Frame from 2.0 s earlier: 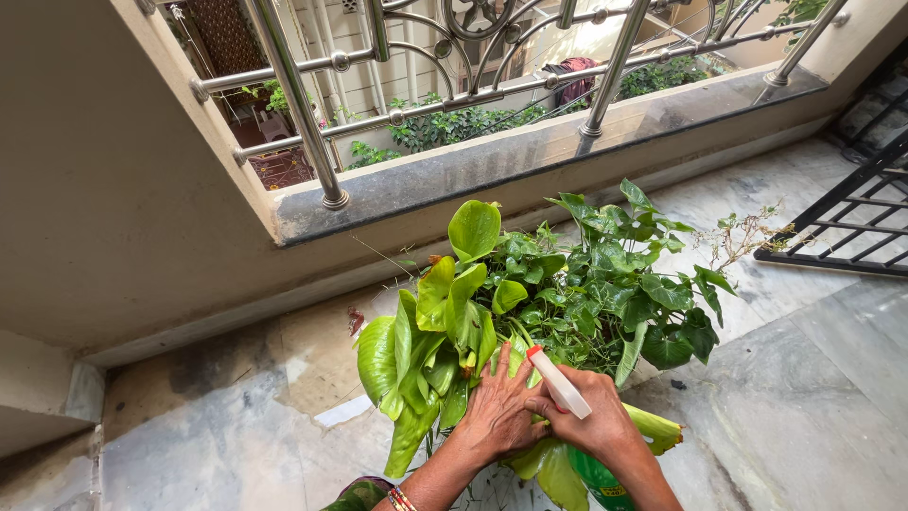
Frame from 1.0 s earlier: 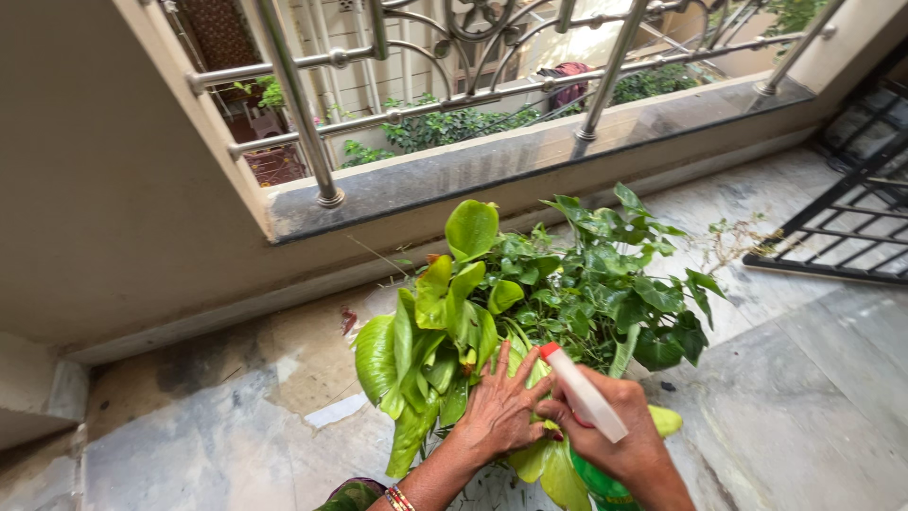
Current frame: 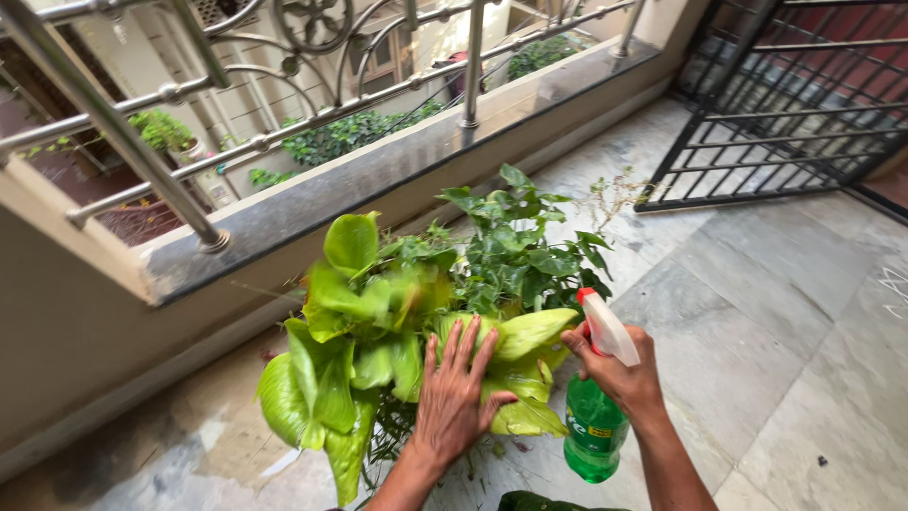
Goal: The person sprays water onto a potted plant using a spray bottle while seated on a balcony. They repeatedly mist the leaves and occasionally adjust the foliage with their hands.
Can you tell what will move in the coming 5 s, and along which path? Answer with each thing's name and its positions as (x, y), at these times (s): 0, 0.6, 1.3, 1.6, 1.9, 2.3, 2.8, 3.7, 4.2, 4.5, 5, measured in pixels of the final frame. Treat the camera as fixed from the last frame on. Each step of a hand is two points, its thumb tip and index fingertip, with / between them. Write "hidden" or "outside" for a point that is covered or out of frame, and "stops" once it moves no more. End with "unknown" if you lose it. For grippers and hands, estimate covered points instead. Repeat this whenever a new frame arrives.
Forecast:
green spray bottle with white and red nozzle: (599, 397) (647, 386) (654, 371) (635, 388) (624, 394) (608, 397) (598, 397) (587, 392) (599, 394) (605, 386) (591, 390)
left hand: (516, 397)/(491, 330) (651, 473)/(602, 377) (592, 349)/(569, 315) (543, 265)/(510, 261) (530, 277)/(521, 269) (547, 305)/(541, 295) (441, 225)/(443, 229) (493, 275)/(500, 270) (468, 221)/(456, 221) (416, 215)/(423, 207) (468, 221)/(459, 222)
right hand: (563, 336)/(574, 340) (635, 321)/(635, 308) (626, 336)/(636, 321) (600, 339)/(612, 342) (577, 346)/(592, 343) (565, 350)/(585, 355) (552, 354)/(564, 347) (533, 353)/(546, 354) (555, 356)/(567, 356) (552, 360)/(568, 358) (538, 373)/(548, 364)

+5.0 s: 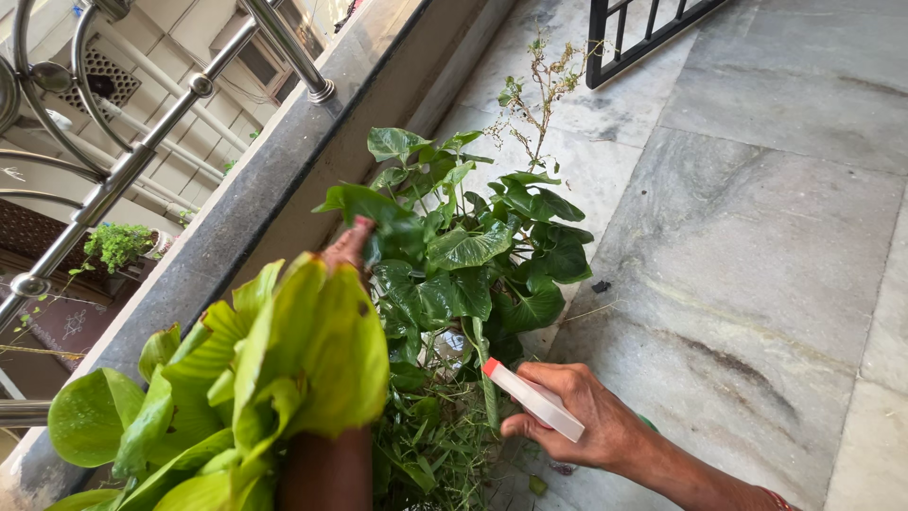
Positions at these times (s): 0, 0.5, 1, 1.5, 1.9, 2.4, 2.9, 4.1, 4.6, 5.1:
green spray bottle with white and red nozzle: (590, 423) (565, 418) (581, 419) (606, 411) (654, 402) (651, 415) (594, 425) (638, 414) (630, 415) (610, 402)
left hand: (368, 226)/(367, 225) (423, 268)/(415, 256) (445, 295)/(438, 266) (467, 256)/(452, 227) (524, 218)/(560, 157) (515, 253)/(523, 235) (490, 304)/(498, 290) (503, 219)/(485, 213) (514, 257)/(461, 187) (501, 297)/(493, 260)
right hand: (504, 432)/(516, 407) (472, 415)/(482, 396) (494, 403)/(508, 394) (531, 393)/(542, 368) (594, 356)/(609, 342) (580, 381)/(605, 367) (521, 387)/(543, 379) (573, 380)/(588, 366) (560, 390)/(582, 372) (537, 360)/(560, 353)

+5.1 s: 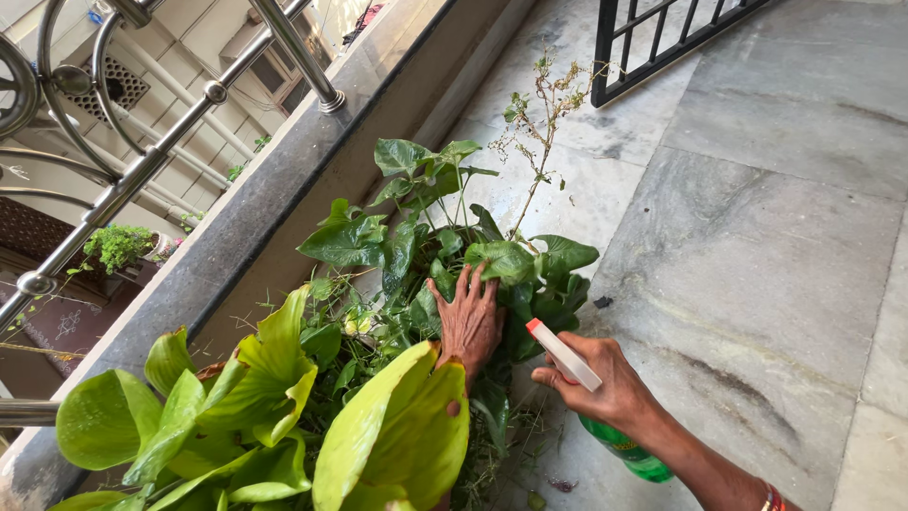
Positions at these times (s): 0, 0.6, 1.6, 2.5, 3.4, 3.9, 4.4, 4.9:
green spray bottle with white and red nozzle: (607, 423) (606, 418) (667, 424) (638, 421) (629, 430) (587, 428) (553, 377) (598, 402)
left hand: (500, 313)/(494, 277) (500, 320)/(490, 284) (544, 306)/(561, 274) (417, 196)/(415, 188) (355, 218)/(350, 221) (434, 252)/(439, 240) (381, 246)/(397, 237) (364, 236)/(386, 234)
right hand: (535, 378)/(558, 372) (539, 366)/(556, 359) (602, 374)/(625, 368) (582, 382)/(599, 366) (572, 396)/(590, 379) (512, 399)/(519, 378) (470, 338)/(491, 328) (528, 376)/(539, 351)

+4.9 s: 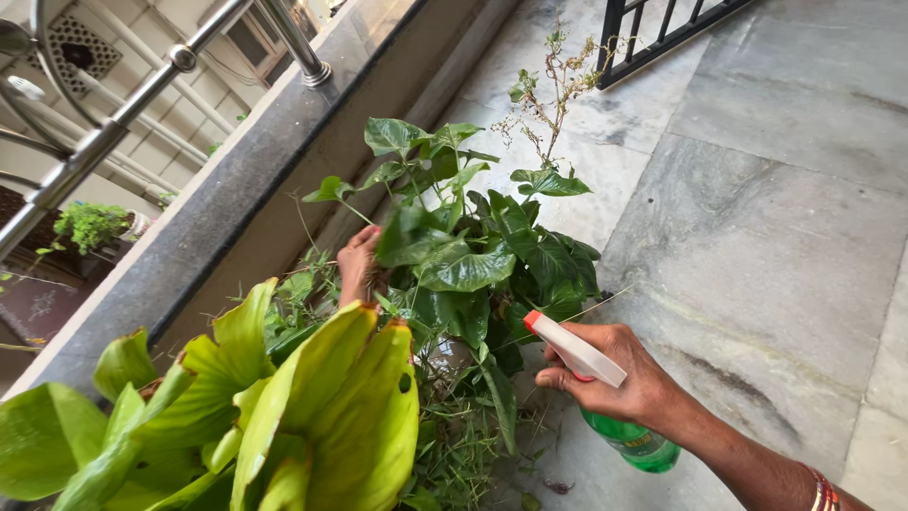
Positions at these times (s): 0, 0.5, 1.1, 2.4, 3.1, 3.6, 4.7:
green spray bottle with white and red nozzle: (614, 414) (610, 418) (572, 395) (624, 403) outside outside (605, 498)
left hand: (357, 222)/(380, 221) (422, 226)/(416, 204) (437, 259)/(434, 241) (540, 400)/(493, 347) outside (529, 395)/(443, 329) (493, 479)/(470, 424)
right hand: (538, 384)/(550, 357) (540, 396)/(552, 369) (493, 359)/(515, 345) (539, 335)/(564, 325) (611, 398)/(646, 407) (532, 455)/(561, 456) (495, 411)/(529, 384)

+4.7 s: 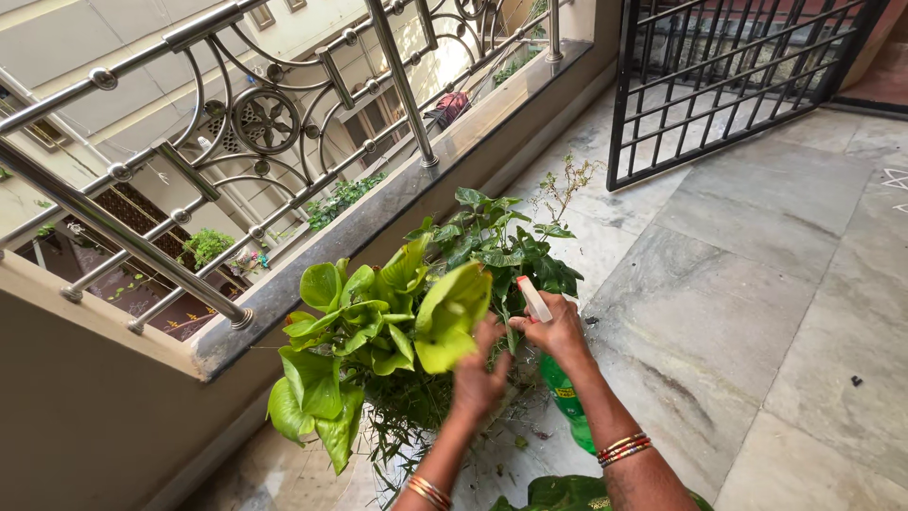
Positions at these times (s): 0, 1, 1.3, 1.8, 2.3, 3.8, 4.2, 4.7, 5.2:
green spray bottle with white and red nozzle: (563, 378) (542, 383) (550, 382) (535, 405) (520, 410) (563, 415) (533, 403) (485, 434) (482, 439)
left hand: (505, 357)/(498, 327) (374, 241)/(371, 226) (368, 251)/(379, 233) (373, 262)/(393, 245) (366, 271)/(390, 251) (468, 378)/(437, 347) (448, 396)/(437, 373) (405, 369)/(386, 366) (418, 375)/(373, 358)
right hand: (512, 323)/(531, 314) (490, 332)/(509, 327) (496, 329)/(509, 328) (471, 376)/(487, 365) (459, 383)/(475, 371) (505, 394)/(516, 388) (477, 369)/(490, 363) (431, 404)/(445, 392) (426, 415)/(443, 401)

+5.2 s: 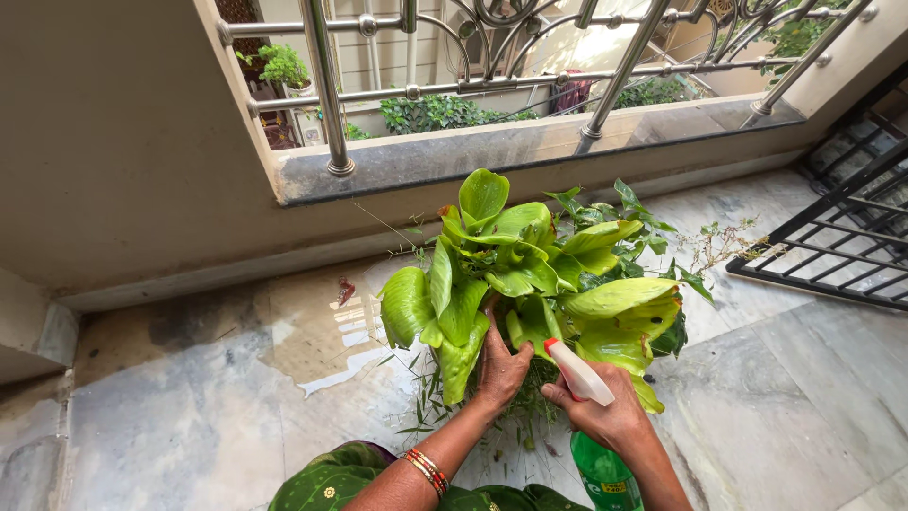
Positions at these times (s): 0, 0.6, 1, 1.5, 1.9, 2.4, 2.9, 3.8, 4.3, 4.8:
green spray bottle with white and red nozzle: (602, 454) (591, 434) (590, 429) (626, 420) (611, 426) (558, 453) (522, 454) (511, 454) (516, 470) (556, 447)
left hand: (529, 340)/(492, 295) (526, 325)/(515, 283) (523, 343)/(529, 310) (543, 341)/(533, 279) (566, 337)/(567, 287) (399, 326)/(379, 322) (439, 313)/(449, 306) (403, 332)/(387, 307) (403, 324)/(373, 302) (453, 314)/(442, 277)
right hand: (544, 392)/(566, 388) (540, 371)/(557, 379) (537, 370)/(555, 371) (583, 349)/(596, 353) (564, 364)/(580, 366) (486, 400)/(505, 389) (460, 404)/(483, 394) (450, 406)/(472, 395) (447, 433)/(473, 419) (493, 393)/(513, 368)

